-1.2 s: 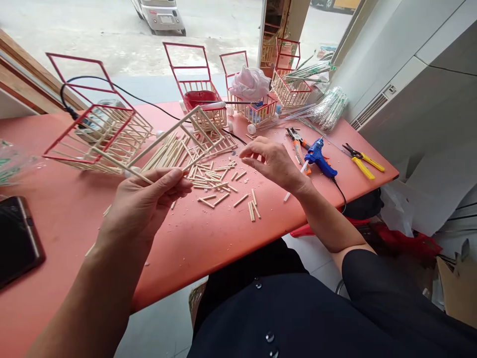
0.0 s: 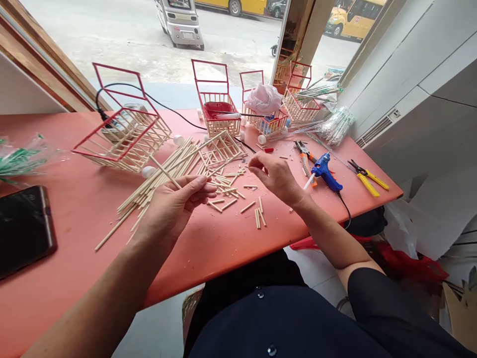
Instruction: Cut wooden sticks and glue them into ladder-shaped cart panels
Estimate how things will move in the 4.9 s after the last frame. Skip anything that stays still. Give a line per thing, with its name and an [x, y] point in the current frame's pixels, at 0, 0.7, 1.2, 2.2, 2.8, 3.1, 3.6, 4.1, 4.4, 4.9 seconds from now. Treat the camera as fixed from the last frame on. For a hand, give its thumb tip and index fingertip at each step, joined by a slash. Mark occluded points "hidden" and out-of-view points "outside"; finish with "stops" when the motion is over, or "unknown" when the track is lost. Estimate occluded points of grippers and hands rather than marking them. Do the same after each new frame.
ladder-shaped wooden stick frame: [200, 162] [207, 168] [208, 168] [213, 170] [206, 168] [216, 178] [209, 201] [217, 200] [218, 200] [220, 204]
short wooden stick: [247, 166] [240, 168] [241, 168] [244, 165] [288, 133] [282, 134] [252, 193] [251, 199] stops
left hand: [214, 180]/[208, 179] [223, 182]/[216, 186] [224, 182]/[219, 188] [222, 186]/[222, 189] [220, 180]/[217, 185] [225, 190]/[220, 195] [219, 190]/[215, 197] [217, 196]/[220, 204] [221, 199]/[221, 207] [221, 201]/[222, 205]
right hand: [247, 168]/[247, 170] [244, 165]/[240, 171] [244, 165]/[241, 170] [247, 165]/[243, 167] [286, 133]/[283, 135] [283, 133]/[279, 138] [253, 189]/[256, 187] [250, 196]/[253, 199] stops

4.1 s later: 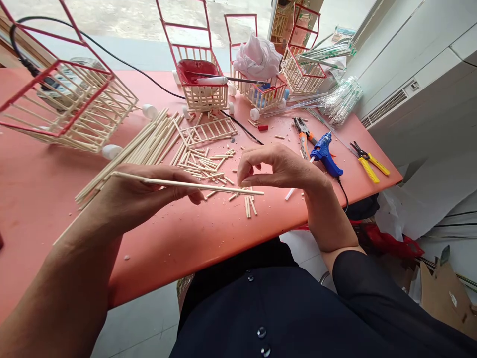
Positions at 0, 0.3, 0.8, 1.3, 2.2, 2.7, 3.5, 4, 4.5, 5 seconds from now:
ladder-shaped wooden stick frame: [198, 187] [200, 187] [202, 192] [201, 199] [200, 211] [202, 207] [204, 185] [205, 185] [208, 185] [208, 189]
short wooden stick: [240, 187] [239, 188] [240, 191] [238, 197] [234, 204] [238, 198] [240, 189] [239, 191] [238, 192] [237, 196]
right hand: [238, 183]/[243, 187] [238, 185]/[244, 189] [237, 184]/[244, 189] [237, 187]/[241, 192] [235, 193]/[235, 199] [238, 188]/[240, 192] [236, 190]/[240, 186] [235, 190]/[241, 186] [235, 193]/[241, 188] [234, 197]/[242, 192]

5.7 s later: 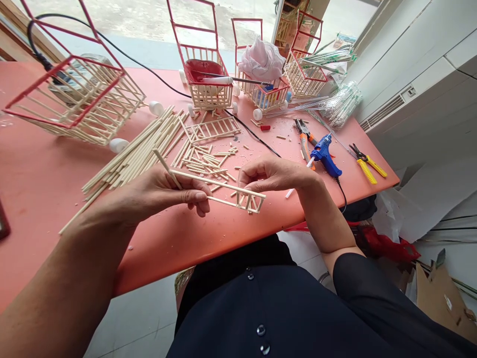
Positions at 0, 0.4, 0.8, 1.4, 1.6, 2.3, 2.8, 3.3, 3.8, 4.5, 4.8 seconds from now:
ladder-shaped wooden stick frame: [213, 191] [213, 192] [213, 195] [215, 204] [217, 205] [217, 203] [216, 203] [216, 203] [213, 200] [206, 208] [194, 215]
short wooden stick: [241, 198] [241, 199] [240, 203] [238, 201] [237, 204] [237, 207] [238, 206] [238, 206] [238, 204] stops
left hand: [214, 200]/[206, 209] [209, 196]/[206, 209] [208, 198]/[209, 205] [211, 204]/[211, 211] [211, 202]/[210, 211] [209, 203]/[208, 212] [208, 202]/[208, 211] [208, 201]/[209, 211] [207, 200]/[208, 208] [204, 204]/[208, 204] [205, 203]/[208, 204]
right hand: [238, 195]/[247, 195] [235, 198]/[248, 198] [233, 201]/[250, 204] [231, 196]/[244, 198] [231, 200]/[244, 200] [231, 206]/[242, 203] [233, 204]/[242, 200] [233, 204]/[242, 200] [235, 202]/[243, 198] [228, 193]/[244, 196] [229, 191]/[247, 195]

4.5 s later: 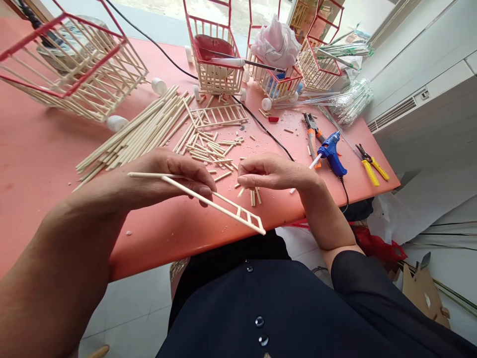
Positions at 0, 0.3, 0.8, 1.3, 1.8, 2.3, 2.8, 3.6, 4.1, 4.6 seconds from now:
ladder-shaped wooden stick frame: [211, 198] [201, 204] [200, 212] [199, 214] [201, 213] [200, 212] [199, 212] [206, 210] stops
short wooden stick: [241, 192] [244, 193] [241, 205] [240, 208] [240, 207] [240, 207] [238, 209] [236, 210] [238, 203] [239, 204]
left hand: [210, 194]/[212, 194] [214, 193]/[215, 194] [215, 191]/[214, 195] [213, 193]/[214, 195] [216, 195]/[215, 196] [212, 193]/[212, 195] [210, 194]/[212, 195] [217, 195]/[223, 196] unknown
right hand: [235, 183]/[250, 188] [237, 182]/[254, 188] [234, 192]/[253, 194] [234, 195]/[248, 197] [234, 195]/[247, 197] [235, 195]/[244, 198] [238, 195]/[242, 200] [232, 198]/[237, 200] [237, 192]/[242, 195] [238, 192]/[242, 197]

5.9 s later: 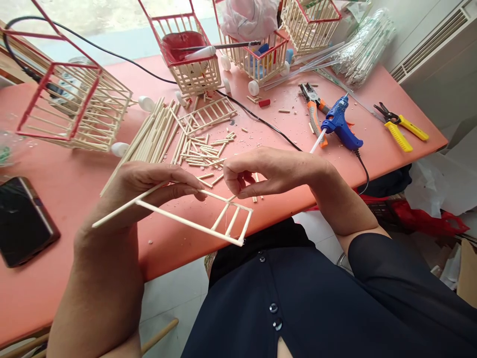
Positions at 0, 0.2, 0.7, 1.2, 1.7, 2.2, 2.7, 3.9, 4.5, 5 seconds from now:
ladder-shaped wooden stick frame: [193, 206] [192, 205] [193, 189] [191, 146] [193, 146] [204, 150] [208, 155] [200, 148] [202, 150] [211, 157]
short wooden stick: [232, 198] [232, 197] [239, 154] hidden hidden hidden hidden hidden hidden hidden
left hand: [203, 189]/[206, 190] [200, 186]/[204, 190] [200, 180]/[196, 182] [199, 165]/[195, 173] [202, 162]/[201, 173] [210, 166]/[210, 172] [213, 170]/[211, 177] [206, 161]/[207, 170] [209, 163]/[208, 169] [217, 168]/[213, 175]
right hand: [238, 189]/[242, 194] [239, 188]/[242, 193] [241, 150]/[240, 149] [256, 139]/[250, 141] [220, 130]/[237, 141] [215, 147]/[238, 150] [214, 151]/[240, 155] [217, 157]/[237, 155] [215, 156]/[244, 156] [217, 138]/[234, 143]

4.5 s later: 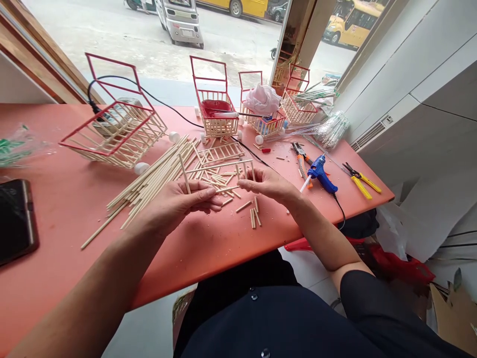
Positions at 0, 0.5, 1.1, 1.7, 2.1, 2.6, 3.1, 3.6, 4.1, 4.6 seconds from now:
ladder-shaped wooden stick frame: [219, 179] [225, 185] [224, 185] [223, 182] [222, 182] [224, 247] [225, 264] [222, 258] [214, 252] [205, 255]
left hand: [224, 189]/[217, 194] [229, 194]/[221, 200] [231, 196]/[221, 201] [228, 188]/[219, 195] [212, 173]/[204, 180] [207, 250]/[198, 251] [199, 276]/[191, 258] [204, 248]/[199, 239] [190, 243]/[185, 237] [187, 238]/[179, 233]
right hand: [232, 185]/[249, 187] [235, 172]/[242, 177] [235, 172]/[241, 177] [235, 183]/[250, 184] [235, 189]/[249, 184] [242, 243]/[253, 236] [285, 227]/[268, 228] [269, 204]/[275, 213] [255, 218]/[264, 221] [263, 215]/[264, 214]

